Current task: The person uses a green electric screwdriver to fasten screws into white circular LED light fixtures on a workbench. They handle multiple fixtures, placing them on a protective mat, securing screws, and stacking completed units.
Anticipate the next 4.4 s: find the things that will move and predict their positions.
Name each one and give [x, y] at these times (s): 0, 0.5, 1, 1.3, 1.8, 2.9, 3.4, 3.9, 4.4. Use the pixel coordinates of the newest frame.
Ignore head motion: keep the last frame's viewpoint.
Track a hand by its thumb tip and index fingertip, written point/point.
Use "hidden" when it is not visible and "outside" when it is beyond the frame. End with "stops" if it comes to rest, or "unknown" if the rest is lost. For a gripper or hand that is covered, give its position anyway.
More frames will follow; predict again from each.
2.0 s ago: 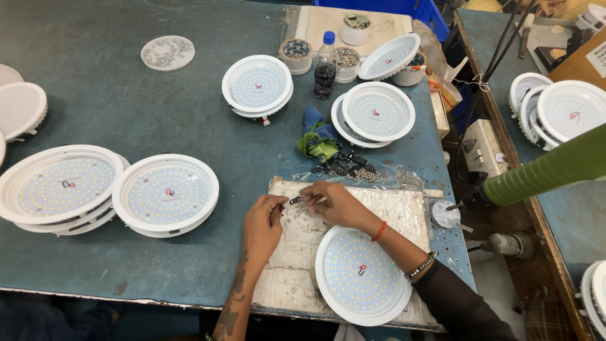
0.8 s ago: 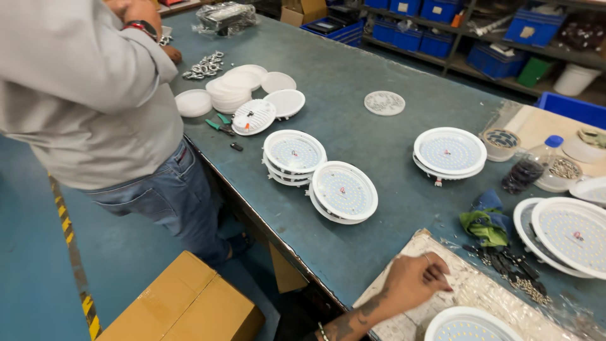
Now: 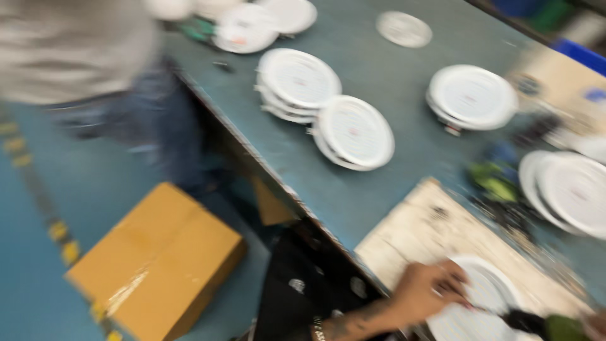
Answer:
green electric screwdriver: [559, 328] outside outside outside outside outside outside outside outside
left hand: [461, 301]/[463, 284] [462, 303]/[463, 282] [459, 303]/[467, 279] [458, 290]/[472, 280] outside/[487, 321] outside/[486, 320] outside/[486, 321] [446, 238]/[451, 233] [450, 234]/[447, 232]
right hand: outside/[558, 284] outside outside outside outside outside/[600, 288] outside outside outside

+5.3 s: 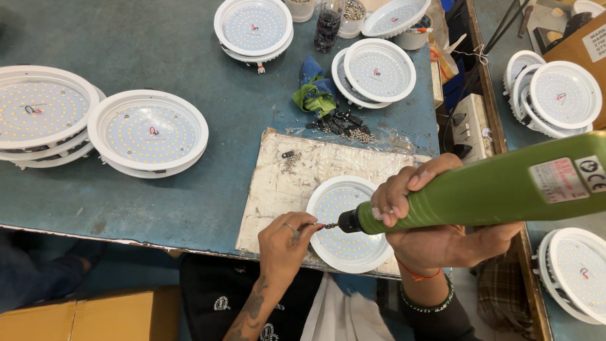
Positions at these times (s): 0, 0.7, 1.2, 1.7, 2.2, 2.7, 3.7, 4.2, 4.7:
green electric screwdriver: [478, 192] [473, 194] [426, 180] [405, 178] [380, 176] [377, 175] [492, 189] [497, 210] [492, 210]
left hand: [317, 225]/[313, 217] [324, 228]/[321, 222] [359, 275]/[345, 238] [339, 260]/[346, 241] [337, 260]/[346, 241] [338, 263]/[347, 243] [297, 171]/[295, 169] [325, 231]/[317, 219] [329, 239]/[318, 227]
right hand: [534, 229]/[420, 192] [521, 235]/[414, 199] [448, 204]/[386, 175] [415, 204]/[367, 172] [389, 199]/[348, 174] [384, 192]/[349, 173] [522, 223]/[434, 193] [552, 249]/[438, 204] [544, 247]/[429, 205]

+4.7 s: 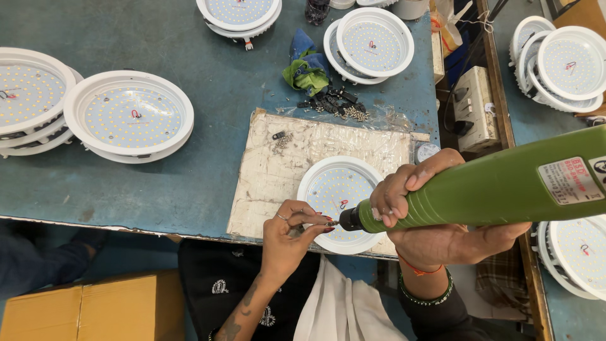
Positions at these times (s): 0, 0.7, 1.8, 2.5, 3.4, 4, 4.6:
green electric screwdriver: [488, 189] [454, 218] [406, 218] [438, 267] [488, 221] [479, 125] [479, 125]
left hand: [323, 225]/[311, 213] [326, 251]/[330, 226] [321, 240]/[328, 228] [321, 242]/[330, 230] [326, 247]/[330, 228] [325, 240]/[332, 228] [327, 240]/[333, 229]
right hand: [542, 228]/[421, 187] [482, 256]/[404, 213] [427, 249]/[367, 213] [467, 303]/[395, 238] [560, 269]/[464, 216] [379, 250]/[400, 214] [348, 254]/[353, 218]

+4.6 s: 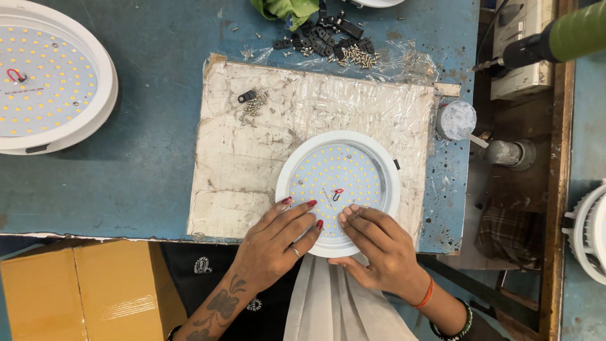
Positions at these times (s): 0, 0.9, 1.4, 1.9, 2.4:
green electric screwdriver: [568, 38] [568, 38] [568, 38] [568, 38] outside
left hand: [308, 242]/[316, 229] [315, 240]/[324, 221] [324, 246]/[330, 217] [287, 210]/[285, 182] [329, 239]/[327, 212]
right hand: [333, 258]/[343, 218] [344, 249]/[370, 197] [346, 261]/[373, 193] [366, 210]/[376, 189] outside

